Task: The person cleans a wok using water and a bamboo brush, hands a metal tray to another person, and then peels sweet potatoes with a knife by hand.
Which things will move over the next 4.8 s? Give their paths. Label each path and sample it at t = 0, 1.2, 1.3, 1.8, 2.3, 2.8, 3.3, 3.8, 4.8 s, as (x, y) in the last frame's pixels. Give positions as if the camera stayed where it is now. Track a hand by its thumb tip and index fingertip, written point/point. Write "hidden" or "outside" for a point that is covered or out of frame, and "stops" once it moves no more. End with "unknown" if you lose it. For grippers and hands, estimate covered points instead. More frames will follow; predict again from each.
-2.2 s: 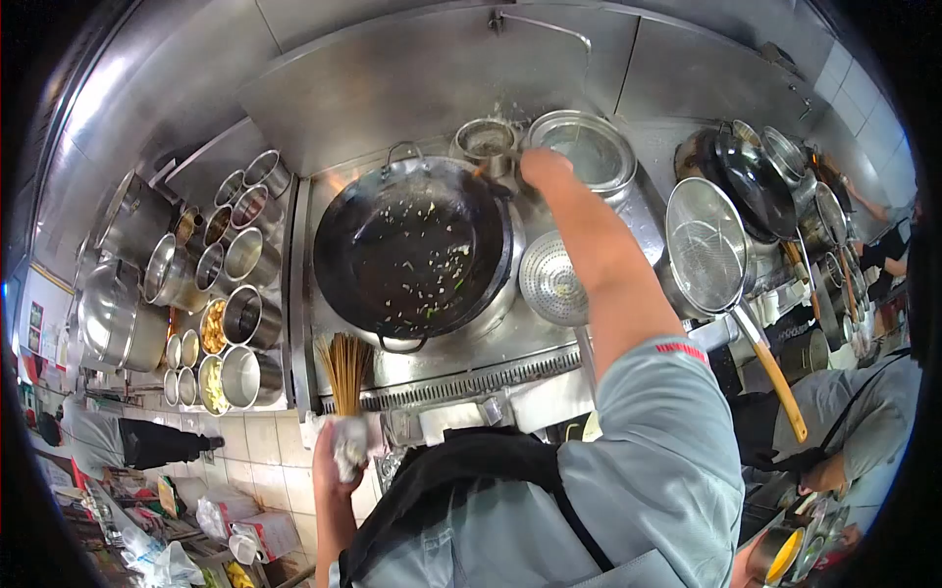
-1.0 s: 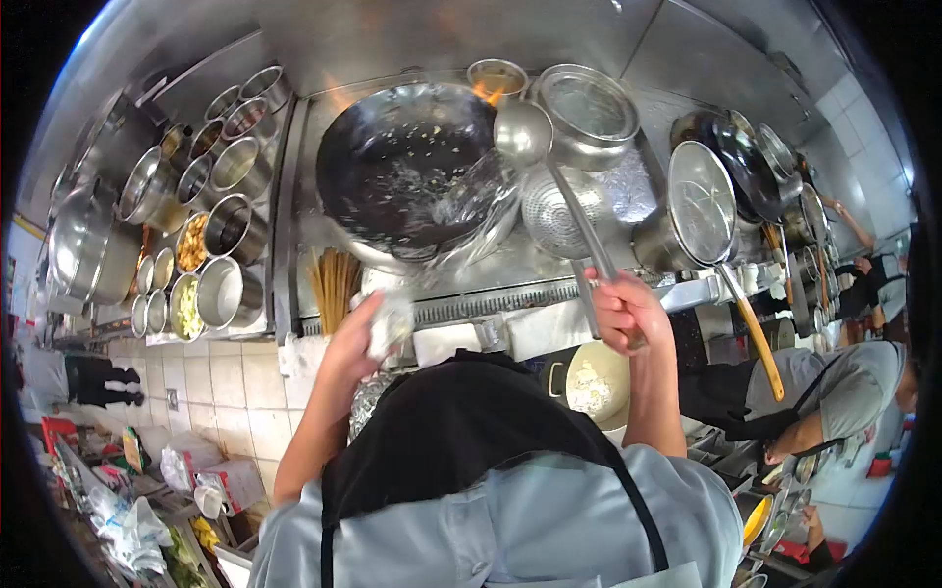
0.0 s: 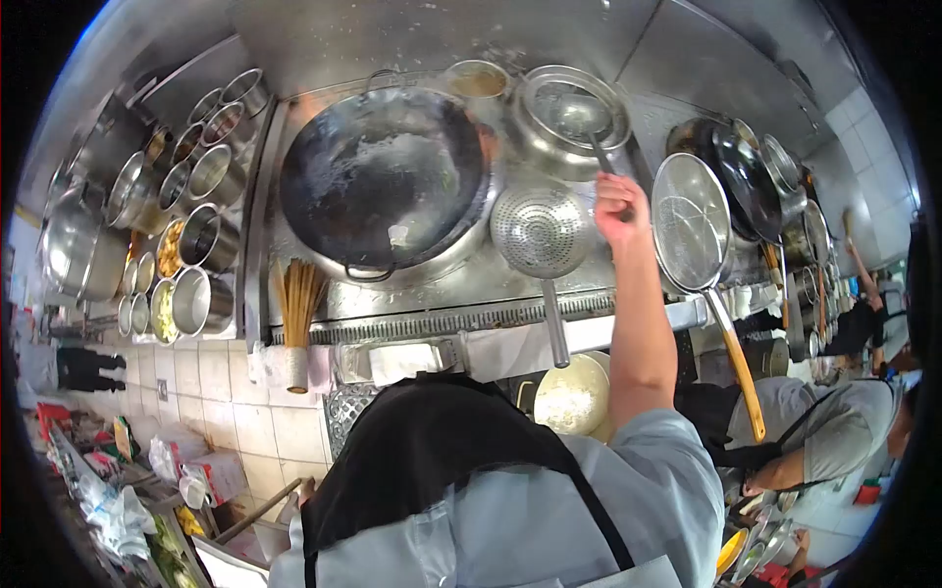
steel ladle with wooden handle: (601, 153) (173, 434) (173, 434) (173, 434) (247, 383) (203, 342) (247, 276) (251, 279) (255, 327)
bamboo wok brush: (297, 319) (293, 316) (289, 314) (296, 272) (400, 172) (411, 182) (366, 183) (401, 179) (376, 247)
crumpled white cloth: hidden (256, 479) (258, 470) (308, 368) (401, 329) (278, 286) (279, 270) (287, 288) (301, 301)
left hand: (303, 472)/(313, 476) (247, 470)/(253, 467) (255, 464)/(260, 461) (318, 388)/(302, 336) (417, 348)/(418, 310) (240, 261)/(252, 258) (238, 251)/(256, 246) (261, 265)/(260, 256) (307, 301)/(309, 278)
right hand: (614, 175)/(613, 175) (280, 370)/(296, 326) (284, 363)/(296, 320) (314, 351)/(322, 287) (438, 211)/(433, 173) (443, 195)/(423, 166) (396, 213)/(400, 187) (417, 212)/(414, 183) (408, 265)/(407, 251)

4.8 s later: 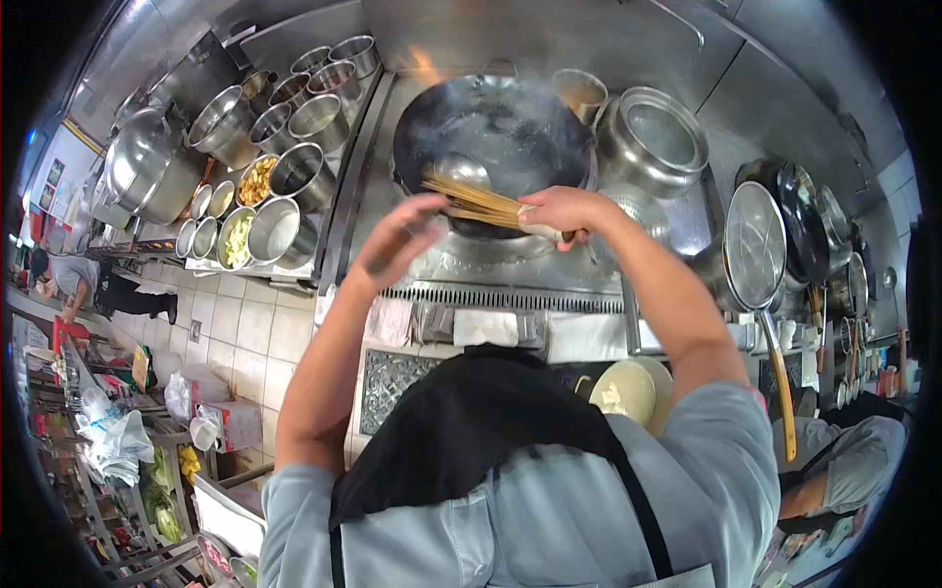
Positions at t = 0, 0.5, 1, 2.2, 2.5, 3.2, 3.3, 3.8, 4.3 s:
steel ladle with wooden handle: (433, 210) (377, 208) (368, 221) (372, 234) (333, 260) (361, 263) (357, 279) stops
bamboo wok brush: (493, 207) (507, 195) (467, 191) (481, 198) (479, 191) (485, 149) (480, 178) (477, 147) (463, 196)
crumpled white cloth: (430, 229) (351, 241) (337, 248) (347, 275) (310, 319) (373, 303) (341, 312) (303, 353) (401, 289)
left hand: (439, 230)/(442, 211) (323, 232)/(347, 217) (308, 245)/(334, 229) (324, 274)/(342, 257) (299, 308)/(305, 297) (351, 281)/(370, 279) (319, 291)/(339, 286) (281, 343)/(301, 328) (381, 259)/(402, 261)
right hand: (531, 222)/(525, 214) (536, 213)/(533, 190) (507, 214)/(509, 195) (518, 206)/(513, 215) (512, 188)/(515, 192) (496, 171)/(504, 169) (502, 205)/(509, 195) (500, 175)/(507, 160) (488, 227)/(495, 222)

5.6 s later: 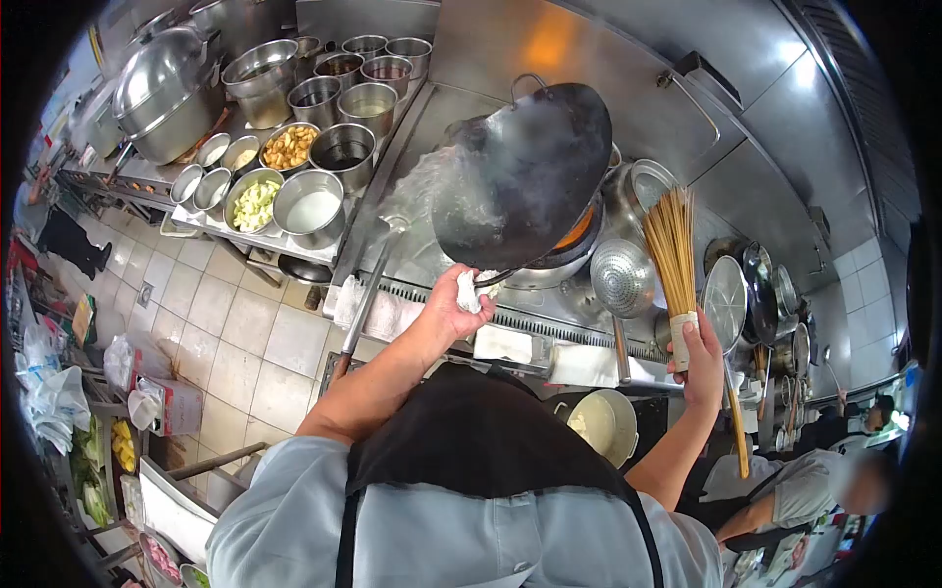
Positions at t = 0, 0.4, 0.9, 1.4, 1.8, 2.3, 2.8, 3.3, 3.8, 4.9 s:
steel ladle with wooden handle: (369, 291) (369, 291) (369, 291) (365, 293) (408, 260) (645, 228) (670, 172) (670, 223) (659, 236) (672, 235)
bamboo wok brush: (677, 279) (665, 277) (660, 235) (442, 269) (410, 269) stops
crumpled white cloth: (469, 291) (431, 310) (498, 255) (357, 404) (366, 348) (372, 290) (318, 339) (457, 283) (516, 272) (371, 349)
large black wok: (523, 176) (496, 178) (527, 191) stops
left hand: (470, 268)/(482, 272) (434, 289)/(448, 298) (502, 232)/(508, 236) (335, 384)/(358, 381) (380, 338)/(376, 327) (382, 296)/(364, 280) (292, 313)/(314, 320) (442, 255)/(464, 261) (518, 236)/(519, 250) (329, 410)/(327, 417)
right hand: (690, 320)/(693, 305) (680, 323)/(687, 307) (680, 273)/(679, 262) (466, 292)/(457, 277) (387, 285)/(390, 289) (634, 257)/(634, 261) (682, 165)/(685, 170) (680, 234)/(680, 234) (689, 263)/(681, 256) (689, 255)/(686, 247)

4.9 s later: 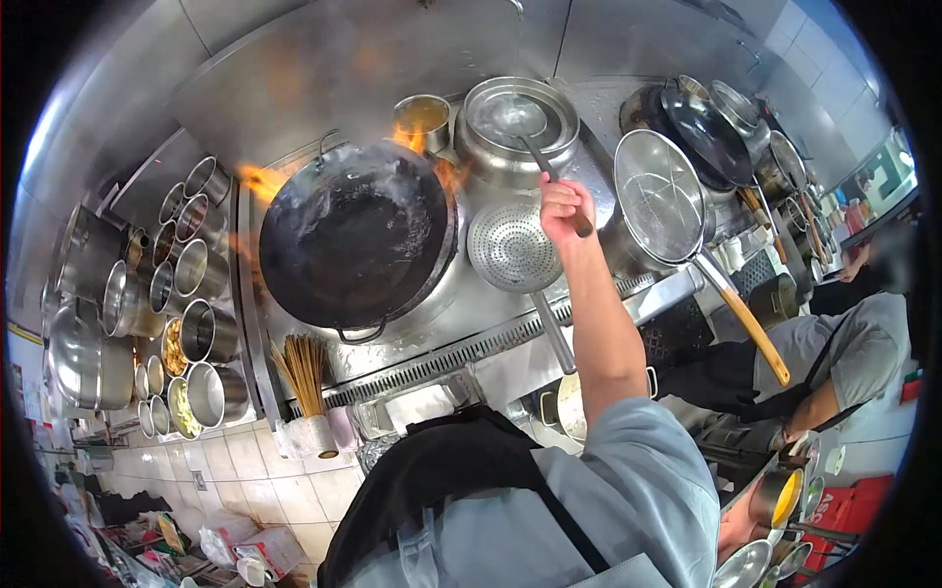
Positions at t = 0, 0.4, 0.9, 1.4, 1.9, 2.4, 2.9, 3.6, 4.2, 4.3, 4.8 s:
steel ladle with wooden handle: (540, 159) (594, 222) (575, 316) (485, 300) (366, 269) (464, 286) (537, 337) stops
crumpled white cloth: (329, 464) (323, 487) hidden hidden hidden hidden (334, 514) (365, 568) (300, 506) (285, 476) (295, 437)
left hand: (343, 515)/(349, 519) (315, 476)/(325, 477) (329, 500)/(333, 509) (326, 517)/(334, 524) (339, 522)/(339, 526) (340, 515)/(335, 518) (344, 516)/(332, 516) (379, 569)/(362, 570) (288, 501)/(289, 495) (280, 469)/(277, 462) (297, 434)/(282, 422)
right hand: (563, 179)/(550, 175) (622, 261)/(603, 254) (587, 384)/(581, 368) (496, 393)/(483, 375) (387, 344)/(391, 340) (482, 383)/(493, 361) (488, 422)/(486, 406) (493, 375)/(482, 374) (490, 392)/(484, 403) (489, 407)/(487, 410) (451, 401)/(450, 396)

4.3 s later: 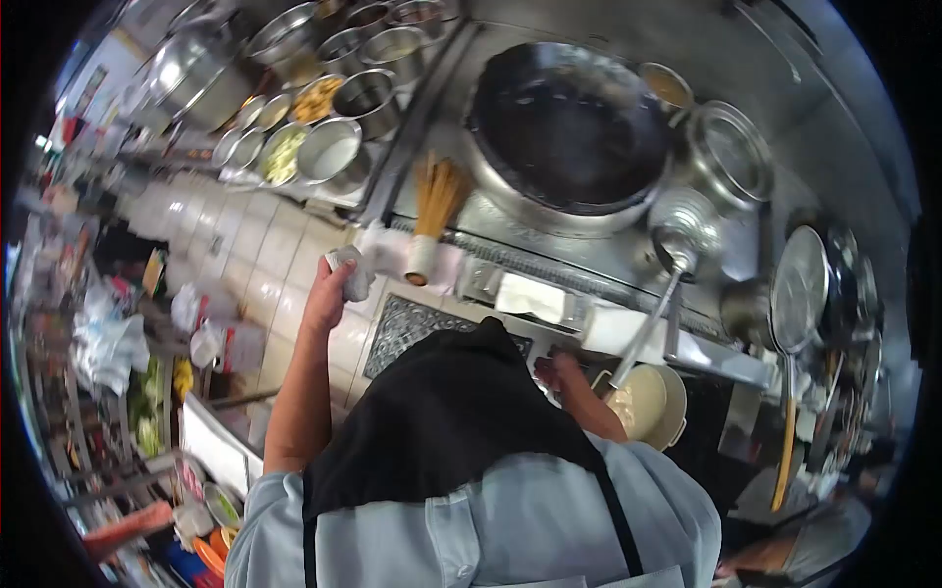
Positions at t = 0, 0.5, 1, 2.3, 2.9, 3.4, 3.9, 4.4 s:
crumpled white cloth: (350, 272) (382, 246) (377, 249) (377, 249) hidden hidden hidden hidden
left hand: (356, 260)/(354, 253) (389, 244)/(380, 225) (345, 379)/(330, 364) (293, 357)/(294, 355) (186, 406)/(191, 407) (197, 433)/(199, 436) (199, 436)/(198, 438) (146, 494)/(151, 495)
right hand: (553, 350)/(547, 352) (533, 320)/(533, 315) (520, 315)/(510, 315) (416, 213)/(419, 220) (280, 241)/(288, 241) (189, 279)/(193, 277) (187, 364)/(190, 361) (195, 412)/(198, 411)

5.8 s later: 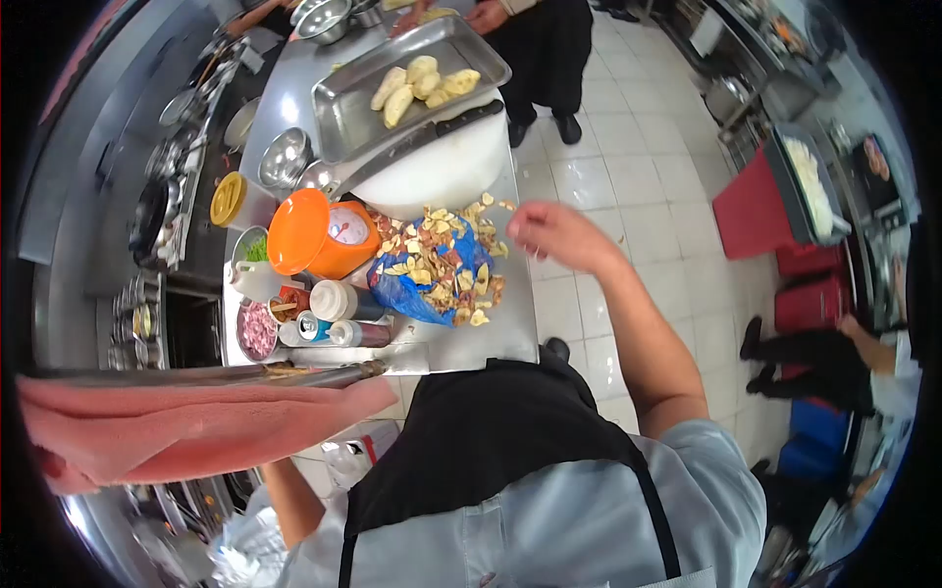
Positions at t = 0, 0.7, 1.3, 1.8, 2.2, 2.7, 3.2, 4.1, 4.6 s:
rectangular metal tray: (409, 88) (395, 93) (395, 94) (400, 88) (370, 58) (295, 50) (301, 82) (308, 89) (308, 89)
large black-handled knife: (419, 140) (419, 140) (419, 140) (419, 140) (419, 140) (419, 140) (419, 140) (401, 148) (427, 190)
left hand: (229, 388)/(245, 383) (435, 431)/(430, 432) (456, 336)/(447, 337) (460, 361)/(457, 358) (452, 347)/(447, 345) (453, 334)/(437, 344) (447, 325)/(436, 339) (471, 247)/(432, 252) (432, 279)/(397, 284)
right hand: (516, 231)/(515, 238) (487, 74)/(496, 76) (478, 68)/(478, 69) (501, 68)/(495, 71) (463, 43)/(455, 43) (350, 28)/(349, 30) (337, 79)/(338, 81) (462, 130)/(453, 115) (484, 205)/(496, 195)

